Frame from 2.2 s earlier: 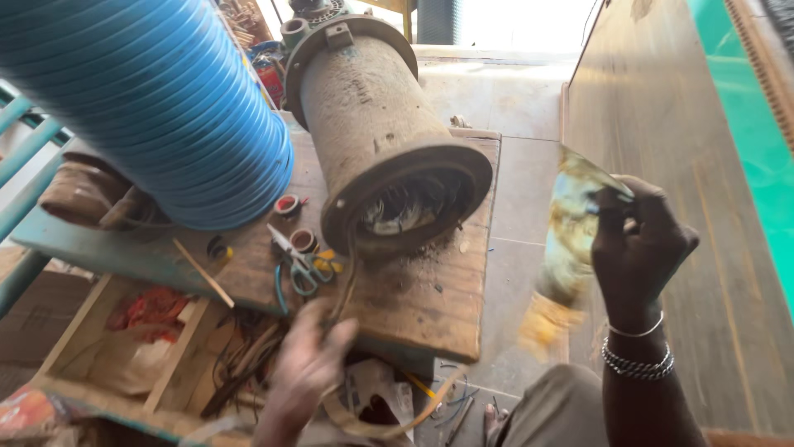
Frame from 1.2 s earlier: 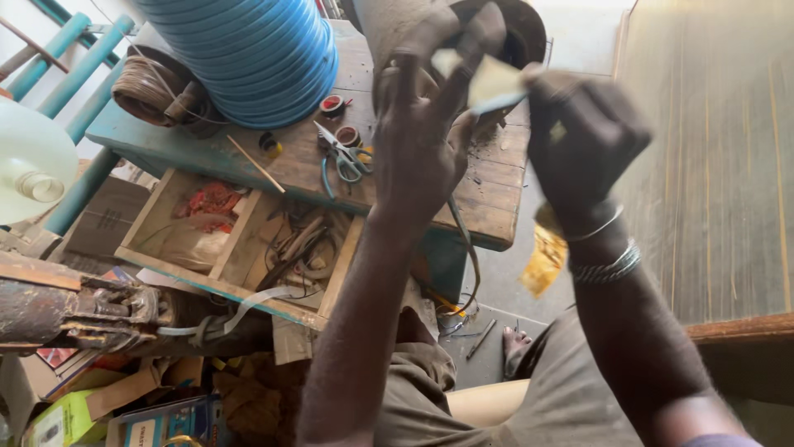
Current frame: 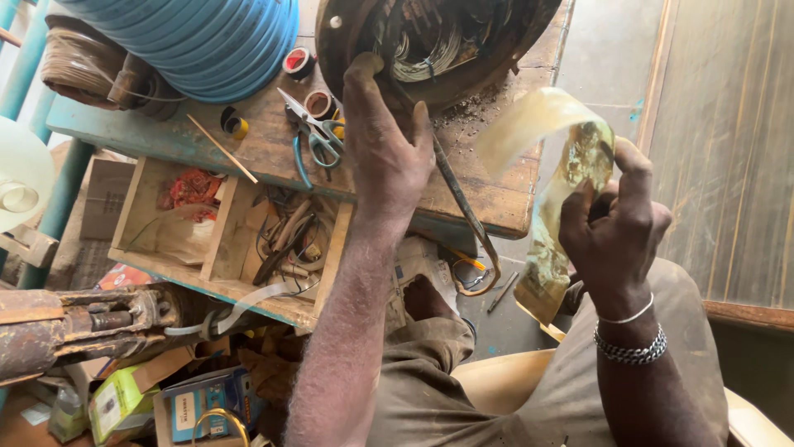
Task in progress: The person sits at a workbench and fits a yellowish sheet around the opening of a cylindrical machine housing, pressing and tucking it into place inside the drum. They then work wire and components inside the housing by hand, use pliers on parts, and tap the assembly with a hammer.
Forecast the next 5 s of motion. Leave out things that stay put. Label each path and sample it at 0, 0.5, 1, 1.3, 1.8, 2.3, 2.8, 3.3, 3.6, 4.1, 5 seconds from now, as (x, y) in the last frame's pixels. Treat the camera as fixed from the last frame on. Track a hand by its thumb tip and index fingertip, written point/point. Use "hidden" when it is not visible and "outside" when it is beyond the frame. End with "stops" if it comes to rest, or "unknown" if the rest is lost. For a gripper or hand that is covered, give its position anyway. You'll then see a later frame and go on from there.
long stained yellowish plastic strip: (577, 174) (587, 130) (540, 168) (563, 130) (513, 181) (482, 118) (524, 91) (666, 32) (661, 49) (649, 66) (489, 79)
dirty flat power cable: (465, 209) (435, 235) (405, 235) stops
left hand: (422, 105)/(377, 58) (418, 101)/(379, 57) (535, 146)/(529, 118) (503, 231)/(501, 133) (389, 178)/(397, 129) (387, 154)/(382, 137) (442, 221)/(459, 159) (417, 152)/(413, 114) (416, 156)/(402, 125) (421, 144)/(410, 135) (220, 106)/(243, 89)
right hand: (586, 177)/(615, 146) (592, 146)/(631, 98) (569, 146)/(595, 101) (721, 8)/outside (596, 59)/(608, 41) (561, 22)/(584, 2) outside outside outside outside outside

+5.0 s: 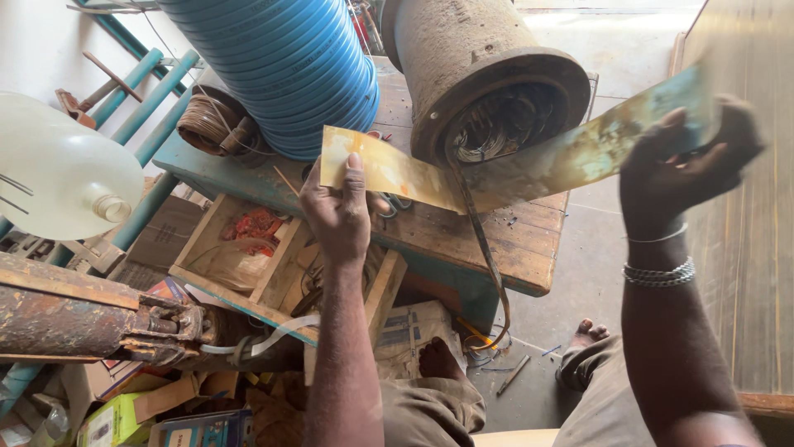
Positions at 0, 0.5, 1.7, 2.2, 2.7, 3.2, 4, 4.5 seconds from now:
long stained yellowish plastic strip: (533, 171) (511, 175) (501, 183) (494, 187) (495, 176) (494, 178) (489, 182) (463, 181)
left hand: (353, 161)/(365, 153) (358, 161)/(366, 150) (375, 165)/(381, 146) (371, 171)/(370, 146) (371, 181)/(374, 154) (384, 171)/(372, 162) (367, 152)/(354, 156) (468, 241)/(419, 137)
right hand: (692, 116)/(729, 106) (582, 162)/(625, 156) (581, 138)/(602, 113) (556, 146)/(577, 122) (565, 128)/(591, 113) (571, 101)/(574, 110) (534, 146)/(562, 143) (454, 175)/(497, 131)

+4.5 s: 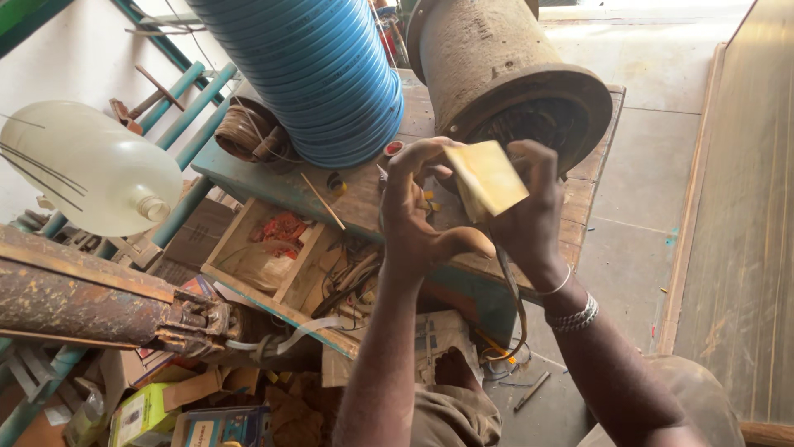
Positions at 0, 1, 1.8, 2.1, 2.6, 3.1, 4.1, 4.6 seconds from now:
long stained yellowish plastic strip: (478, 192) (522, 141) (513, 139) (515, 129) (515, 120) (519, 115) (522, 120) (520, 108)
left hand: (478, 251)/(434, 150) (474, 184)/(452, 175) (479, 179)/(461, 172) (479, 179)/(464, 170) (467, 174)/(460, 164) (468, 169)/(462, 161) (460, 168)/(452, 157) (461, 167)/(454, 161)
right hand: (471, 187)/(514, 144) (539, 144)/(536, 145) (571, 165)/(585, 153) (584, 146)/(592, 136) (584, 128)/(596, 114) (593, 140)/(590, 145) (575, 148)/(587, 167) (573, 151)/(578, 160)

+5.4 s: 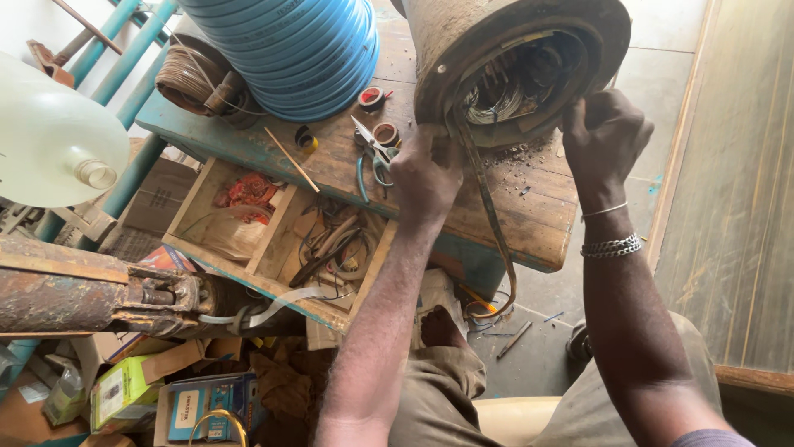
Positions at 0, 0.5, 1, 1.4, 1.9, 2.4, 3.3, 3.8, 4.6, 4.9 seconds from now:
left hand: (452, 137)/(444, 134) (451, 130)/(441, 124) (449, 121)/(437, 112) (462, 145)/(442, 135) (487, 177)/(482, 165) (479, 178)/(491, 160) (479, 167)/(479, 157) (461, 164)/(466, 157) (459, 168)/(467, 150) (444, 152)/(447, 145)
right hand: (576, 97)/(578, 106) (547, 113)/(543, 123) (510, 133)/(507, 143) (543, 117)/(555, 122) (562, 102)/(568, 117) (525, 119)/(616, 81) (512, 144)/(512, 144) (491, 171)/(487, 130) (486, 169)/(486, 148) (492, 162)/(492, 129)

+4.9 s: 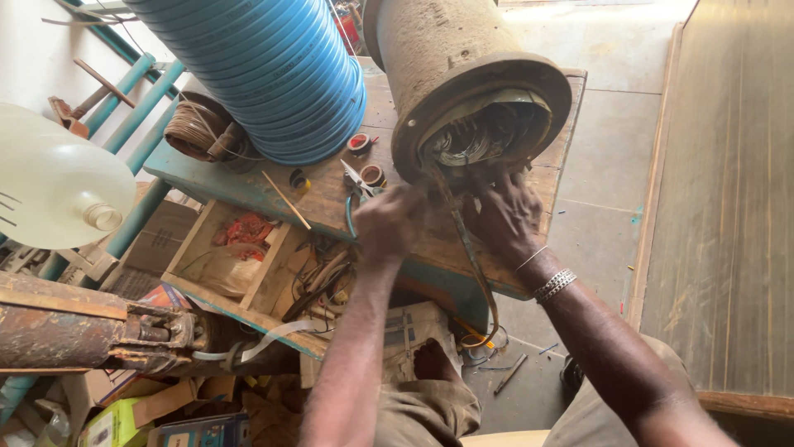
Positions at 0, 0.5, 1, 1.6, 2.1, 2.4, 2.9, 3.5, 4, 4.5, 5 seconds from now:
long stained yellowish plastic strip: (484, 102) (504, 95) (494, 97) (533, 114) (534, 124) (530, 109) (485, 101) (488, 101) (494, 101) (497, 106) (482, 99)
dirty flat power cable: (473, 255) (473, 255) (473, 255) (473, 255) (473, 255) (473, 255) (473, 255) (477, 196) outside (344, 53) (383, 238)
left hand: (423, 191)/(426, 185) (484, 141)/(462, 79) (491, 125)/(450, 59) (557, 87)/(568, 25) (555, 98)/(555, 38) (528, 99)/(528, 45) (448, 147)/(410, 130) (499, 213)/(481, 186) outside outside (447, 185)/(427, 168)
right hand: (469, 199)/(467, 170) (475, 195)/(471, 177) (481, 182)/(481, 177) (487, 179)/(483, 179) (479, 183)/(482, 181) (476, 181)/(482, 178) (471, 184)/(480, 180) stops

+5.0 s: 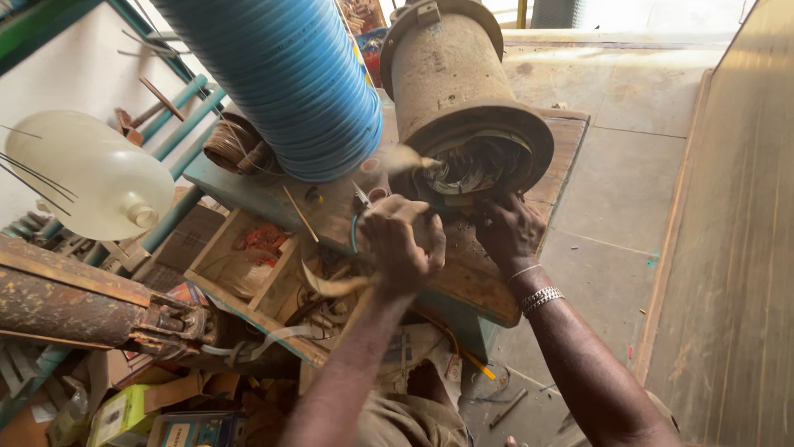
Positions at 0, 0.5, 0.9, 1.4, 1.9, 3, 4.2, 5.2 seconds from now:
dirty flat power cable: (366, 255) (414, 240) (391, 242) (383, 230) stops
black tape roll with red core: hidden hidden hidden (373, 166) (339, 178) (468, 245) (457, 236) (405, 225)
left hand: (438, 212)/(419, 195) (471, 216)/(449, 194) (464, 309)/(465, 301) (386, 168)/(372, 164) (340, 167)/(345, 178) (467, 270)/(468, 251) (448, 252)/(457, 234) (426, 241)/(400, 209)
right hand: (468, 212)/(477, 209) (478, 209)/(485, 206) (470, 209)/(482, 206) (478, 211)/(487, 219) (470, 214)/(479, 223) (472, 268)/(485, 232) (481, 254)/(499, 231) (470, 246)/(474, 253)

